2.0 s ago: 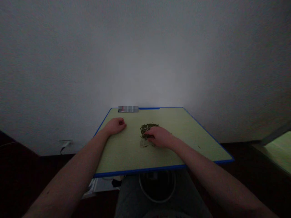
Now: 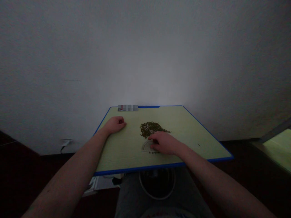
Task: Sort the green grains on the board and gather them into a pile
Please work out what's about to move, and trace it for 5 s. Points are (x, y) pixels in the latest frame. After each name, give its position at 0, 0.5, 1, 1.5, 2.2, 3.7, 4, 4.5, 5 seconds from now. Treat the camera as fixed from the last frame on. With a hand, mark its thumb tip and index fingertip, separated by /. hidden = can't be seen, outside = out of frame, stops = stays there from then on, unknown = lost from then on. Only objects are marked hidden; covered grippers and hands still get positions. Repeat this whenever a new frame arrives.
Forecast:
clear plastic protractor: (148, 147) (150, 157) (153, 159) (153, 160) (161, 161) (154, 157) (144, 146) (158, 140) (153, 140)
right hand: (152, 147)/(149, 141) (154, 156)/(148, 151) (157, 158)/(153, 153) (158, 158)/(156, 156) (165, 162)/(161, 157) (159, 162)/(152, 159) (145, 153)/(141, 150) (159, 146)/(156, 143) (154, 148)/(150, 146)

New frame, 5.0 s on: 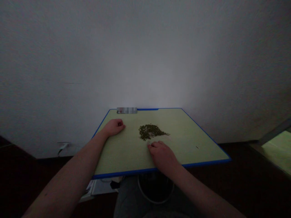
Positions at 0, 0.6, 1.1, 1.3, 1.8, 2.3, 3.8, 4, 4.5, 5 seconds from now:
clear plastic protractor: (151, 143) (161, 140) (159, 143) (156, 142) (154, 139) (155, 140) (151, 140) (148, 141) (148, 146) (149, 150)
right hand: (153, 151)/(149, 148) (161, 145)/(158, 143) (159, 149)/(155, 147) (156, 147)/(152, 145) (155, 144)/(151, 141) (156, 142)/(151, 139) (150, 141)/(145, 139) (149, 143)/(145, 141) (150, 148)/(145, 148) (152, 148)/(147, 147)

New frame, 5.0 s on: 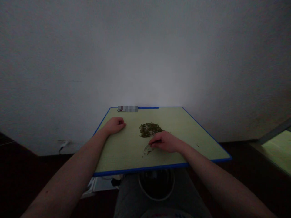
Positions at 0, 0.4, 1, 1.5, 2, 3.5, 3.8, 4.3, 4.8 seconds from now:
clear plastic protractor: (150, 148) (145, 147) (147, 158) (151, 159) (154, 160) (158, 159) (163, 159) (148, 155) (152, 160)
right hand: (153, 146)/(148, 145) (147, 145)/(143, 140) (149, 155)/(143, 152) (154, 156)/(151, 156) (158, 158)/(155, 155) (160, 155)/(154, 153) (167, 157)/(160, 153) (152, 151)/(145, 151) (153, 154)/(147, 155)

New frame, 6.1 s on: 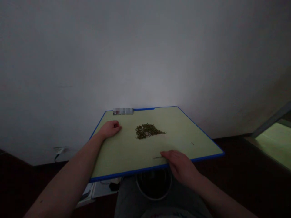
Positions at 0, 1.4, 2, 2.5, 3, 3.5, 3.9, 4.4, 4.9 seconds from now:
clear plastic protractor: (160, 157) (153, 140) (154, 140) (155, 140) (162, 141) (157, 138) (161, 140) (156, 140) (155, 141)
right hand: (170, 162)/(160, 154) (159, 150)/(151, 145) (159, 150)/(151, 145) (159, 148)/(152, 144) (167, 150)/(159, 144) (160, 147)/(153, 142) (166, 150)/(158, 144) (160, 148)/(152, 142) (160, 148)/(152, 142)

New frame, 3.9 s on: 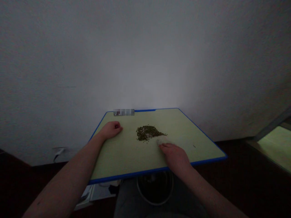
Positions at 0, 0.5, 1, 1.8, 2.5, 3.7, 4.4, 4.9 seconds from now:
clear plastic protractor: (162, 142) (157, 141) (156, 143) (154, 145) (157, 141) (155, 142) stops
right hand: (167, 152)/(159, 146) (161, 150)/(153, 144) (161, 150)/(153, 144) (161, 152)/(152, 147) (159, 144)/(153, 140) (161, 148)/(154, 142) (159, 147)/(152, 143) (157, 145)/(150, 142)

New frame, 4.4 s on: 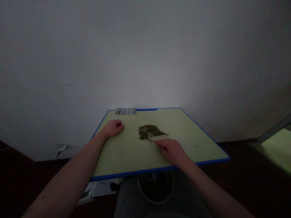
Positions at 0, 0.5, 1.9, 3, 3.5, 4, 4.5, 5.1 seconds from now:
clear plastic protractor: (156, 142) (155, 141) (152, 142) (148, 139) (151, 139) (148, 140) (137, 141) (145, 148)
right hand: (161, 146)/(154, 142) (159, 145)/(152, 141) (156, 144)/(149, 141) (149, 141)/(144, 138) (153, 141)/(147, 138) (150, 141)/(145, 138) (143, 139)/(137, 138) (150, 144)/(145, 145)

